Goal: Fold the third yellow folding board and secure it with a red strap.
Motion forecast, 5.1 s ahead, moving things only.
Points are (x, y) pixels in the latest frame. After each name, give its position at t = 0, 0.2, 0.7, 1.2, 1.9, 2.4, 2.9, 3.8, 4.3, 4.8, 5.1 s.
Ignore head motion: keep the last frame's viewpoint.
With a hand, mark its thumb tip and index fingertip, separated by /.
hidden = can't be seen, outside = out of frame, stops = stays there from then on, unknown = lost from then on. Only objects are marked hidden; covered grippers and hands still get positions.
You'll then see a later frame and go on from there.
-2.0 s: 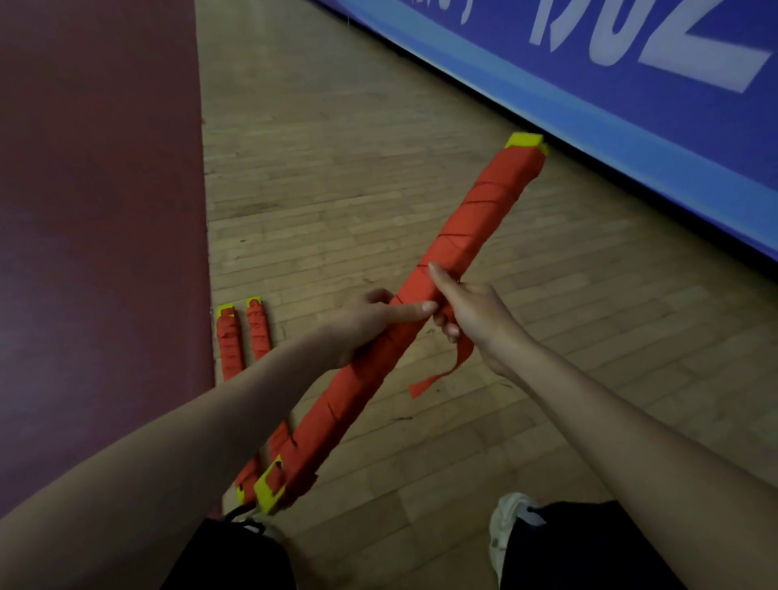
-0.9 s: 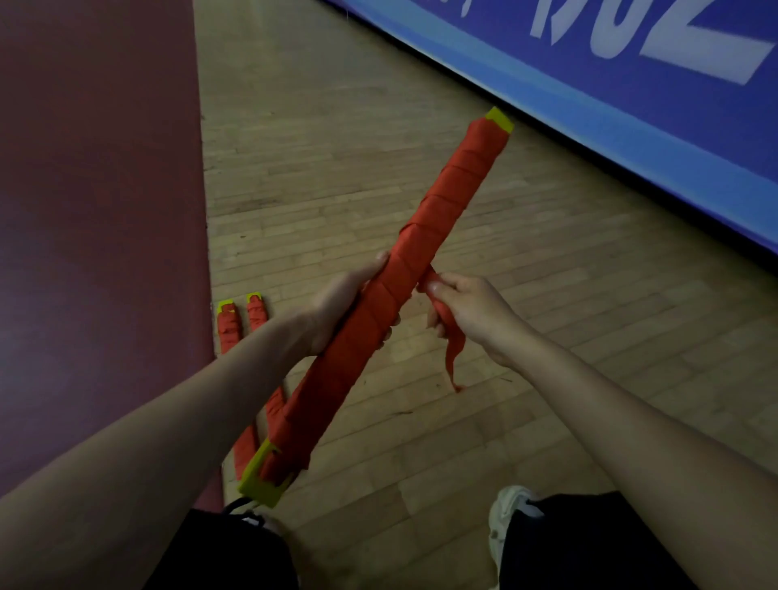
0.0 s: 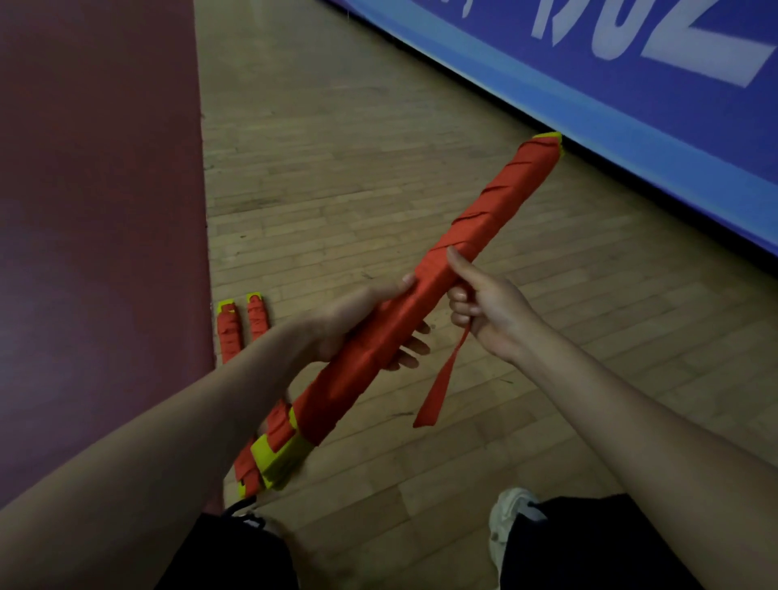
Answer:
red-wrapped yellow folding board: (419, 292) (414, 288) (407, 288) (431, 304) (425, 282) (434, 287) (441, 266) (419, 270) (342, 257) (296, 337) (289, 357)
red-wrapped yellow folding board: (260, 331) (260, 331) (260, 331) (260, 331) (260, 331) (260, 331) (260, 331) (260, 331) (260, 331) (260, 331) (238, 351)
left hand: (416, 279)/(425, 331) (411, 302)/(428, 316) (415, 323)/(403, 287) (445, 279)/(436, 295) (424, 323)/(422, 290) (446, 329)/(424, 281) (445, 327)/(414, 269) (421, 311)/(409, 290) (334, 304)/(339, 280) (291, 382)/(297, 363) (274, 406)/(274, 390)
right hand: (444, 249)/(448, 271) (446, 243)/(452, 271) (429, 262)/(421, 294) (444, 259)/(439, 281) (438, 275)/(435, 293) (452, 285)/(441, 295) (445, 253)/(440, 276) (419, 264)/(415, 273) (336, 267)/(338, 266) (293, 346)/(293, 345) (288, 366)/(302, 359)

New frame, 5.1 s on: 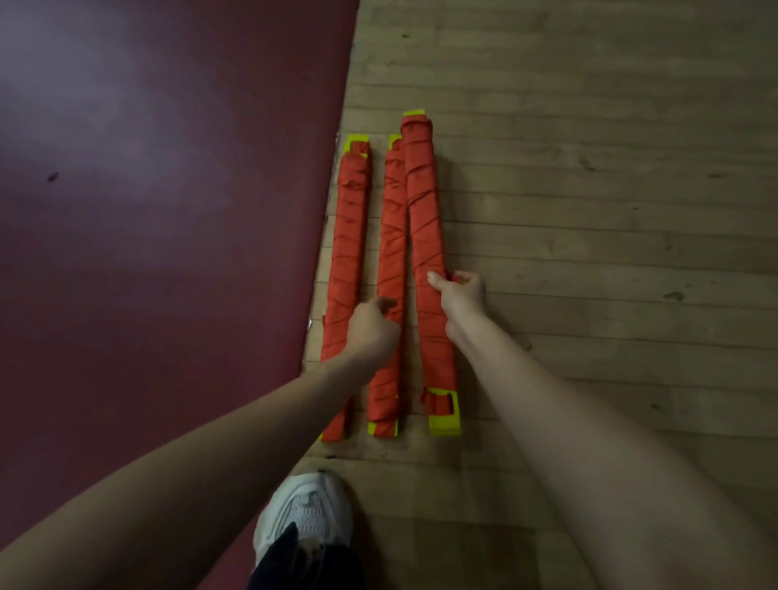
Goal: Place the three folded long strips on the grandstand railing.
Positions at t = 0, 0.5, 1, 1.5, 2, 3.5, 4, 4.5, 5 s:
red-wrapped yellow folding board: (428, 262) (430, 264) (430, 264) (428, 273) (431, 287) hidden hidden hidden hidden
red-wrapped yellow folding board: (343, 282) (343, 282) (370, 281) (376, 286) (381, 301) hidden hidden hidden hidden
red-wrapped yellow folding board: (390, 280) (404, 286) (402, 288) (408, 296) (424, 320) hidden hidden hidden hidden
left hand: (389, 331)/(394, 303) (381, 342)/(389, 328) (392, 347)/(379, 325) (407, 350)/(383, 324) (404, 366)/(393, 336) unknown
right hand: (423, 275)/(446, 271) (407, 301)/(439, 282) (411, 323)/(446, 289) (426, 326)/(443, 309) (423, 358)/(446, 326) unknown

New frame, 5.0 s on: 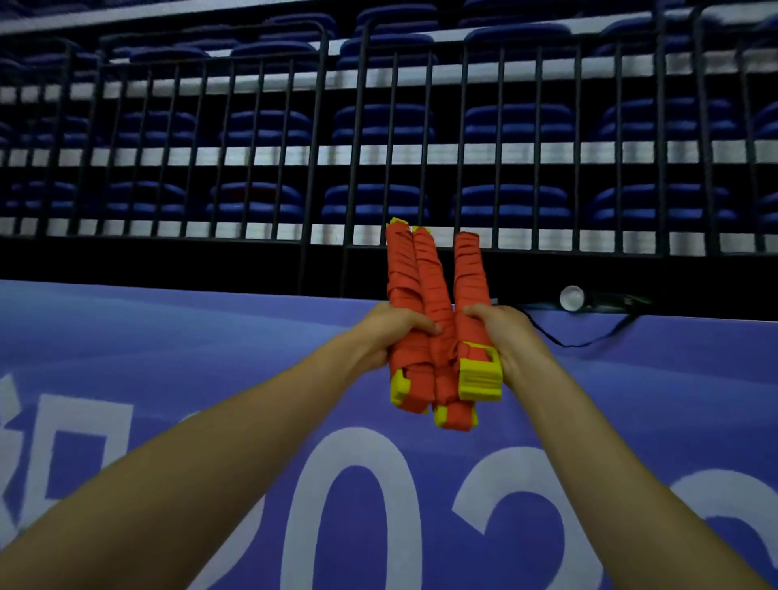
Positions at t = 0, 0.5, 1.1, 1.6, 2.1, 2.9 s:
red-wrapped yellow folding board: (472, 302) (441, 301) (440, 305) (448, 291) (448, 290) (455, 293)
red-wrapped yellow folding board: (439, 313) (416, 308) (422, 310) (434, 302) (434, 306) (447, 300)
left hand: (439, 336)/(438, 322) (417, 319)/(415, 311) (422, 318)/(422, 312) (422, 299)/(423, 302) (436, 308)/(433, 296) (422, 290)/(417, 289)
right hand: (462, 314)/(457, 316) (433, 304)/(432, 308) (435, 309)/(433, 312) (445, 290)/(437, 293) (454, 285)/(445, 279) (461, 297)/(452, 290)

